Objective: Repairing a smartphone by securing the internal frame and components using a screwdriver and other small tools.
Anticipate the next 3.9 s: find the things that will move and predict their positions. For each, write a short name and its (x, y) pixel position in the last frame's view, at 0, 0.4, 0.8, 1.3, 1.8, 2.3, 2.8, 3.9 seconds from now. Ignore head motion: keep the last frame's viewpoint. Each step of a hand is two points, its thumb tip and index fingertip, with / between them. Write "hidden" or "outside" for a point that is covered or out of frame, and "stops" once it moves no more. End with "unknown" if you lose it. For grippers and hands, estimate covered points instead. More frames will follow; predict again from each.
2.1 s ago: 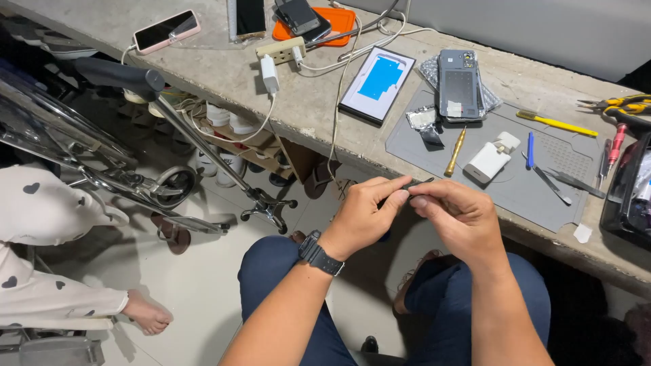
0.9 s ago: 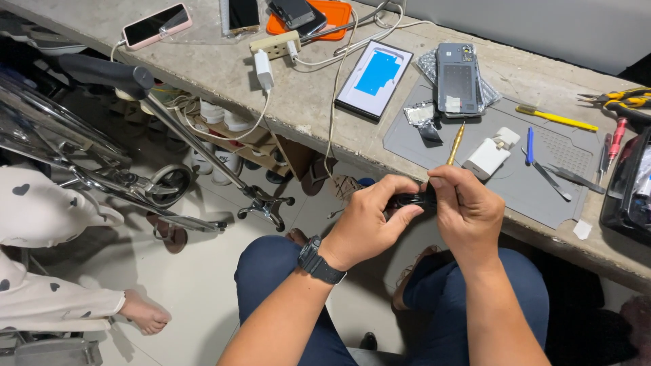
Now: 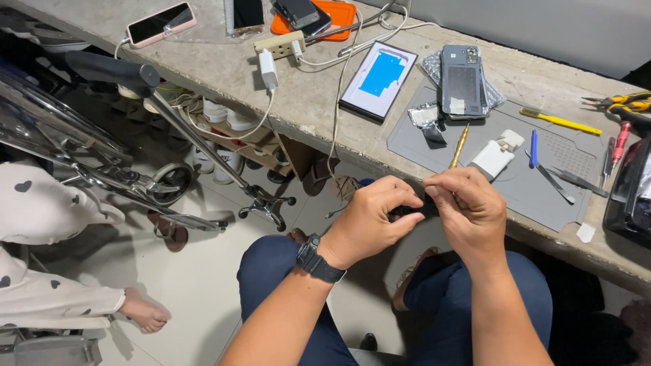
bundled black cable: (417, 206) (428, 206) (427, 201) (414, 199) (422, 204) (424, 195) (423, 199) (420, 207)
left hand: (418, 212)/(421, 204) (420, 210)/(422, 214) (417, 198)/(417, 186) (415, 205)/(413, 192) (417, 207)/(422, 200) (415, 205)/(419, 205) (410, 204)/(419, 212) (412, 198)/(419, 208)
right hand: (431, 180)/(426, 178) (427, 182)/(420, 181) (435, 176)/(429, 175) (431, 183)/(425, 182) (429, 183)/(424, 180) (429, 187)/(425, 184) (424, 197)/(421, 193) (422, 199)/(413, 199)

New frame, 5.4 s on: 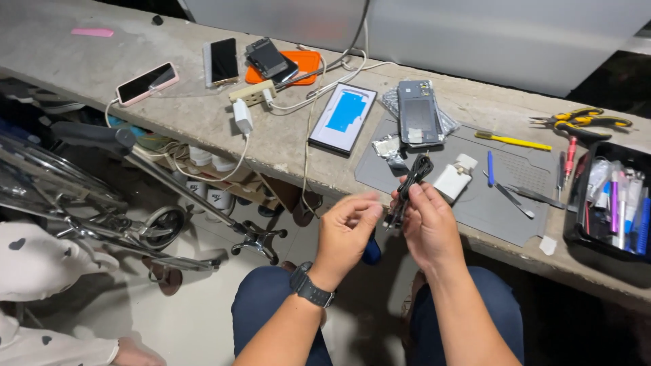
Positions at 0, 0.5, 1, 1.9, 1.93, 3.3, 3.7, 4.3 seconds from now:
bundled black cable: (407, 189) (407, 176) (424, 163) (528, 184) (528, 184) (368, 146) (372, 154) (372, 154)
left hand: (382, 208)/(381, 212) outside unknown
right hand: (413, 186)/(404, 179) (403, 186)/(407, 170) (412, 175)/(414, 156) (505, 197)/(507, 183) (503, 199)/(505, 184) (487, 180)/(479, 174) (540, 189)/(537, 181) (526, 211)/(527, 180)

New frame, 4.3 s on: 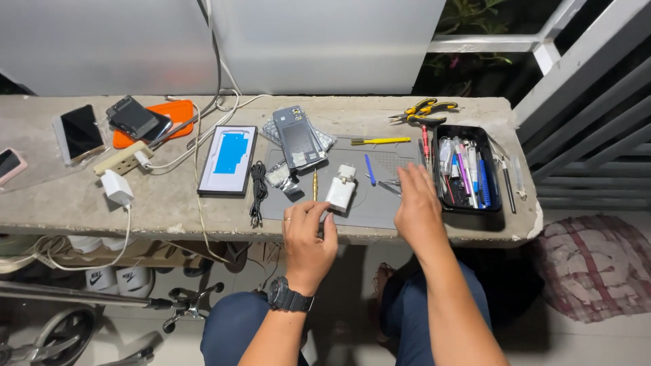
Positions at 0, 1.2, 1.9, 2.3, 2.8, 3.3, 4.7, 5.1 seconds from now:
flat metal pry tool: (389, 188) (340, 199) (356, 202) (370, 232) (370, 241) (371, 252) (383, 240) (373, 236)
dark tweezers: (396, 183) (350, 204) (483, 164) hidden hidden hidden hidden hidden
silver tweezers: hidden hidden hidden hidden hidden (459, 177) (409, 181) (381, 207)
black tool tray: (466, 171) (466, 171) (466, 171) (463, 175) (463, 198) stops
left hand: (329, 214)/(330, 205) (337, 199)/(334, 189) (343, 191)/(349, 195) (364, 208)/(369, 214) (364, 218)/(368, 222) (367, 229)/(371, 233) (379, 219)/(382, 220) (372, 214)/(373, 206)
right hand: (408, 198)/(400, 172) (354, 209)/(345, 202) (471, 166)/(473, 161) (487, 179)/(497, 169) (483, 189)/(490, 183) (458, 184)/(454, 168) (406, 192)/(402, 171) (383, 198)/(382, 180)

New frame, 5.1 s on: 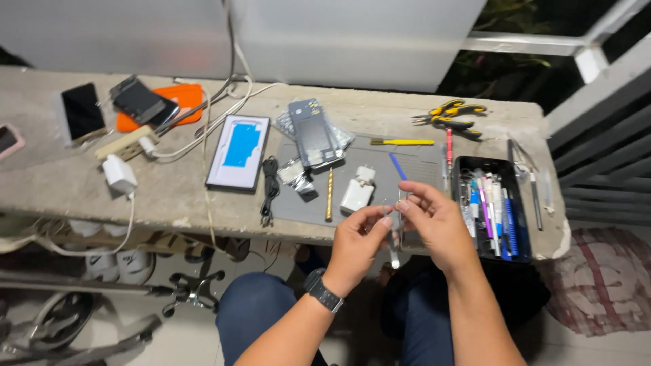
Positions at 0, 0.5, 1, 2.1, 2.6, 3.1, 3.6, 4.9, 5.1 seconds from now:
white charger with plug adapter: (358, 191) (358, 191) (358, 191) (356, 197) (238, 184) (184, 177) (178, 170) (165, 197) (165, 197)
beige charging cable: (207, 193) (207, 193) (207, 193) (207, 193) (207, 193) (207, 193) (207, 193) (271, 280) (289, 275)
flat metal pry tool: (392, 247) (391, 240) hidden (414, 204) stops
silver tweezers: (401, 216) (382, 243) (401, 185) hidden (398, 201) stops
left hand: (389, 221)/(390, 213) (374, 211)/(374, 207) (354, 204)/(360, 192) (349, 230)/(347, 185) (245, 185)/(221, 166) (178, 183)/(169, 171) (172, 174)/(158, 165) (336, 317)/(338, 315) (292, 311)/(286, 283)
right hand: (402, 205)/(401, 186) (378, 226)/(376, 207) (397, 191)/(400, 182) (358, 193)/(360, 166) (276, 223)/(268, 186) (285, 239)/(276, 233) (291, 234)/(282, 228) (319, 254)/(298, 259) (326, 270)/(300, 265)

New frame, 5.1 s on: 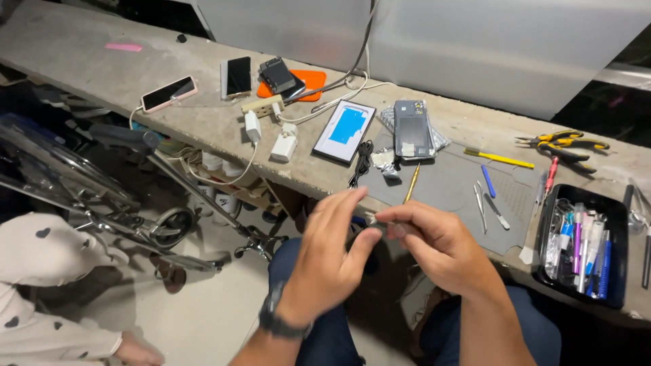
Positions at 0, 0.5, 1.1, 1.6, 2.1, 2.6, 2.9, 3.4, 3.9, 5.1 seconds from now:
beige charging cable: (370, 220) (362, 229) (395, 220) (386, 224) (375, 203) (380, 222) (391, 222) (376, 210) (389, 209) (365, 185)
left hand: (375, 233)/(373, 215) (364, 208)/(368, 190) (387, 218)/(405, 222) (376, 212)/(392, 223) (376, 207)/(382, 214) (376, 199)/(377, 238) (381, 205)/(393, 223) (362, 203)/(366, 211) (371, 199)/(378, 214) (349, 185)/(354, 185)
right hand: (401, 227)/(381, 215) (383, 246)/(367, 237) (402, 215)/(394, 211) (398, 212)/(390, 210) (380, 230)/(371, 229) (383, 220)/(374, 209) (393, 210)/(386, 206) (428, 219)/(415, 210) (406, 202)/(399, 190) (373, 216)/(371, 206)

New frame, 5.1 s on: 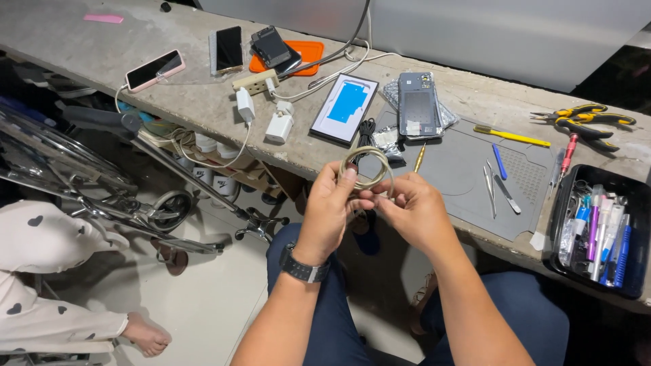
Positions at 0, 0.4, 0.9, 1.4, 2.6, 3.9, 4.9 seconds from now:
beige charging cable: (366, 170) (335, 164) (280, 105) stops
black phone screen assembly: (271, 47) (271, 47) (271, 47) (269, 33) (479, 151) (498, 151) (509, 150)
left hand: (349, 169)/(354, 168) (322, 156)/(330, 145) (273, 97)/(268, 100) (287, 38)/(262, 33) (469, 187)/(452, 138) (462, 160)/(470, 157) (470, 160)/(478, 160)
right hand: (375, 202)/(373, 190) (381, 186)/(377, 168) (382, 190)/(371, 179) (380, 198)/(375, 189) (507, 143)/(504, 127) (505, 159)/(531, 134) (495, 163)/(538, 128)

